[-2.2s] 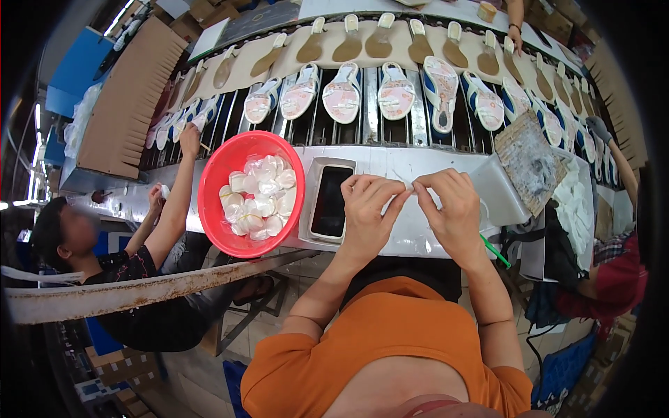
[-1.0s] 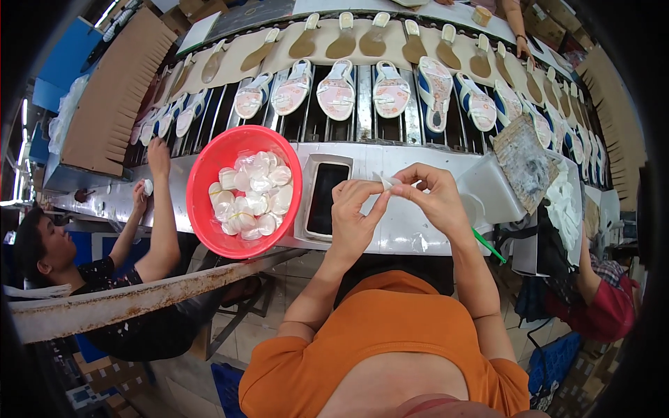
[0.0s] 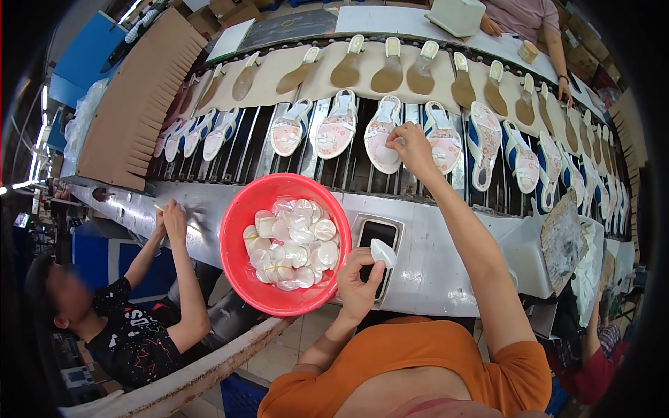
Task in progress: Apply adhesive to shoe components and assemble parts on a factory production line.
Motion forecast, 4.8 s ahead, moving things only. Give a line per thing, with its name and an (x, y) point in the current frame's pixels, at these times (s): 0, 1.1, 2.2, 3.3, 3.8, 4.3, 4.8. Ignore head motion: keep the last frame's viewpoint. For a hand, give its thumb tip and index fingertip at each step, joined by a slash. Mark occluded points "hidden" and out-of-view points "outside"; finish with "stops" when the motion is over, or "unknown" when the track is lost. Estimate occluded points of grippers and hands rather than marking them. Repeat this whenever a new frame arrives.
translucent oval pad: (395, 143) (378, 156) stops
translucent oval pad: (383, 253) (379, 243) (460, 264) (400, 267) (466, 277) (460, 273) (463, 281)
clear plastic backing film: hidden hidden (466, 270) (503, 245) (479, 271) hidden hidden
left hand: (383, 263)/(378, 262) (371, 256)/(370, 252) (457, 272)/(459, 265) (387, 272)/(382, 263) (458, 276)/(458, 273) (459, 277)/(452, 275) (453, 275)/(446, 273)
right hand: (391, 146)/(394, 142) (387, 166)/(409, 137) (471, 278)/(475, 268) (508, 247)/(504, 247) (488, 272)/(485, 274) (487, 275)/(484, 275) (478, 283)/(477, 281)

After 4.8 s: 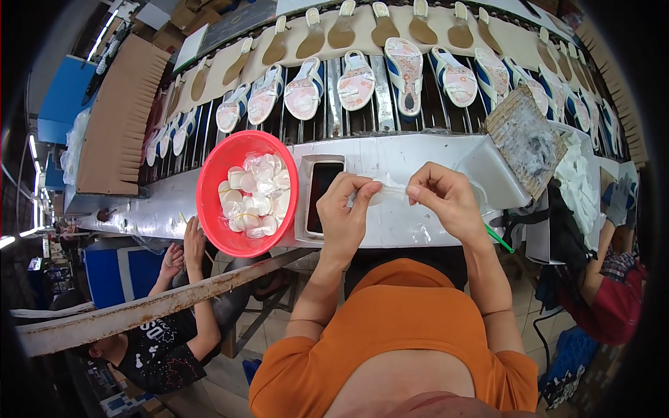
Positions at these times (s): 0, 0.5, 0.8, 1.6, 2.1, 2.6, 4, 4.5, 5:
translucent oval pad: (392, 190) (422, 168) (348, 161) (348, 99) (345, 97) (353, 98) (330, 99) (329, 97) (299, 104)
green toothbrush: (493, 234) (493, 234) (493, 234) hidden hidden hidden (461, 220) (400, 112) (338, 97)
left hand: (377, 184)/(372, 185) (365, 184)/(362, 163) (348, 179)/(341, 146) (335, 103)/(340, 110) (339, 96)/(338, 101) (339, 91)/(346, 98) (334, 104)/(321, 97) (328, 101)/(323, 96) (302, 104)/(301, 108)
right hand: (410, 189)/(411, 189) (420, 176)/(421, 168) (385, 214)/(379, 191) (352, 96)/(358, 94) (346, 90)/(369, 75) (346, 92)/(352, 97) (478, 228)/(472, 232) (421, 124)/(411, 124) (356, 104)/(357, 100)

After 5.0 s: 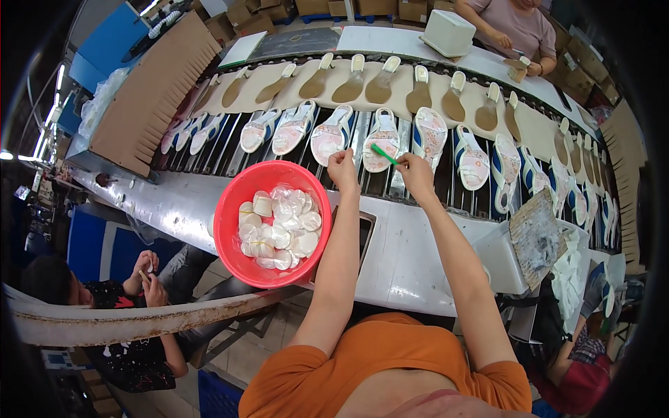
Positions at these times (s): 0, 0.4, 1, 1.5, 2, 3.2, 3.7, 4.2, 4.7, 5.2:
translucent oval pad: (346, 149) (339, 144) (369, 150) (371, 155) (368, 156) (368, 156) hidden hidden hidden hidden
green toothbrush: (388, 157) (381, 170) (382, 128) (380, 128) (441, 145) (487, 263) (449, 236) (486, 291) (469, 296) (428, 286)
blue wedge sandal with white straps: (429, 140) (429, 140) (429, 140) (429, 140) (429, 140) (409, 129) (382, 220) (384, 260) (389, 278) (401, 283)
left hand: (347, 149)/(344, 153) (337, 146)/(336, 149) (366, 149)/(361, 149) (364, 147)/(341, 151) (380, 151)/(340, 150) (425, 152)/(388, 120) (340, 249)/(384, 170) (408, 271)/(394, 236) (411, 300)/(407, 259) (404, 296)/(393, 253)
right hand: (398, 166)/(400, 163) (395, 176)/(396, 174) (373, 147)/(381, 150) (374, 148)/(387, 136) (440, 164)/(441, 157) (484, 285)/(478, 273) (442, 247)/(423, 241) (485, 308)/(492, 296) (472, 314)/(477, 304) (439, 298)/(439, 289)

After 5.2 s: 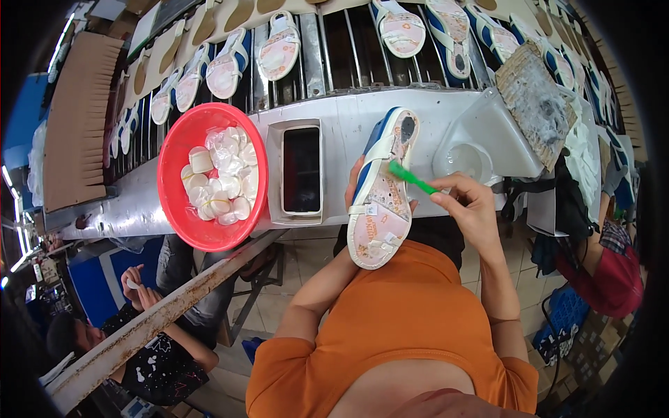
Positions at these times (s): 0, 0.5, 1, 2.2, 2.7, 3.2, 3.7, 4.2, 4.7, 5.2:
green toothbrush: (420, 184) (418, 185) (426, 141) (416, 177) (397, 227) (408, 190) (373, 253) (375, 215) (420, 192) (481, 182)
blue wedge sandal with white straps: (383, 188) (381, 189) (384, 189) (387, 188) (388, 190) (388, 191) (379, 176) (358, 132) (360, 123) (374, 157)
left hand: (393, 204)/(363, 154) (346, 191)/(368, 158) (378, 210)/(356, 165) (381, 199)/(366, 160) (381, 190)/(362, 157) (412, 199)/(363, 148) (416, 197)/(378, 134) (401, 162)/(382, 131) (399, 157)/(375, 129) (337, 145)/(365, 128)
right hand: (438, 196)/(434, 184) (435, 189)/(434, 181) (440, 159)/(440, 152) (433, 192)/(429, 184) (427, 231)/(421, 220) (432, 214)/(426, 203) (424, 234)/(415, 224) (408, 208)/(405, 198) (446, 197)/(445, 188) (490, 197)/(494, 192)

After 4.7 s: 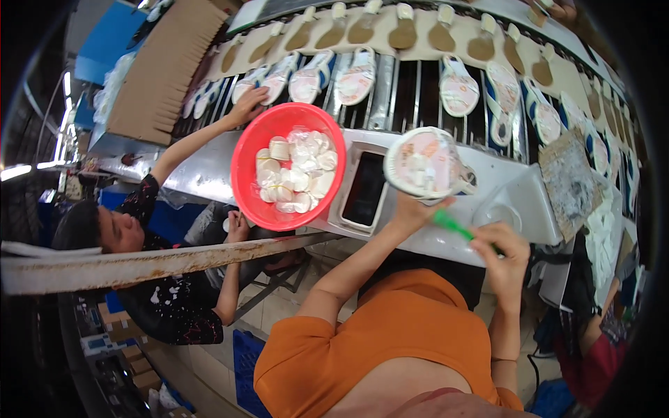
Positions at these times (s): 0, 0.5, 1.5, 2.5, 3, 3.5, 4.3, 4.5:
green toothbrush: (460, 230) (510, 242) (496, 185) (491, 204) (470, 238) (472, 219) (450, 270) (493, 204)
blue wedge sandal with white straps: (428, 165) (434, 196) (462, 204) (452, 197) (443, 184) (435, 175) (425, 163) (424, 162)
left hand: (450, 202)/(438, 173) (406, 176)/(429, 170) (442, 199)/(452, 181) (429, 178)/(446, 172) (419, 166)/(437, 161) (411, 150)/(433, 146) (394, 137)/(424, 127) (390, 140)/(419, 126)
right hand: (479, 239)/(480, 232) (513, 256)/(518, 254) (512, 201)/(515, 195) (510, 213)/(517, 204) (492, 242)/(499, 236) (486, 241)/(492, 235) (477, 259)/(482, 252) (498, 227)/(502, 221)

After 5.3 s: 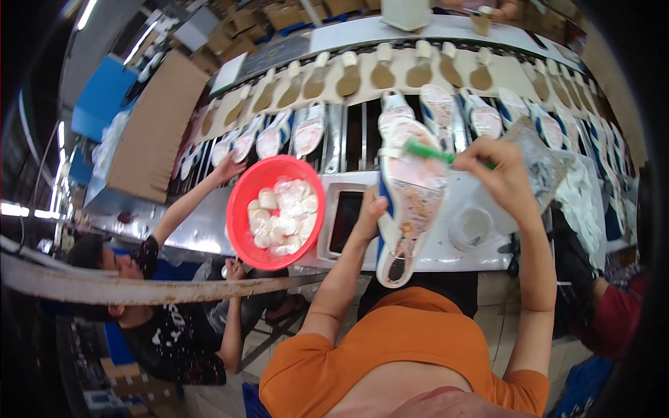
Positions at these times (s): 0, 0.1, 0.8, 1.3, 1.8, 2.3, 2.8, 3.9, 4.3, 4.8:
green toothbrush: (439, 156) (443, 138) (258, 136) (251, 139) (258, 156) (239, 122) (282, 89) (248, 156) (229, 103) (537, 160)
blue wedge sandal with white straps: (411, 201) (416, 200) (410, 230) (411, 230) (411, 229) (412, 228) (406, 220) stops
left hand: (382, 198)/(403, 183) (389, 198)/(407, 183) (421, 222)/(398, 195) unknown
right hand: (464, 164)/(467, 163) (462, 152)/(465, 152) (270, 135)/(270, 136) (257, 137)/(259, 136) (268, 151)/(265, 150) (254, 121)/(252, 120) (300, 96)/(293, 91) (338, 128)/(327, 105) (358, 134)/(345, 105) (510, 152)/(487, 130)

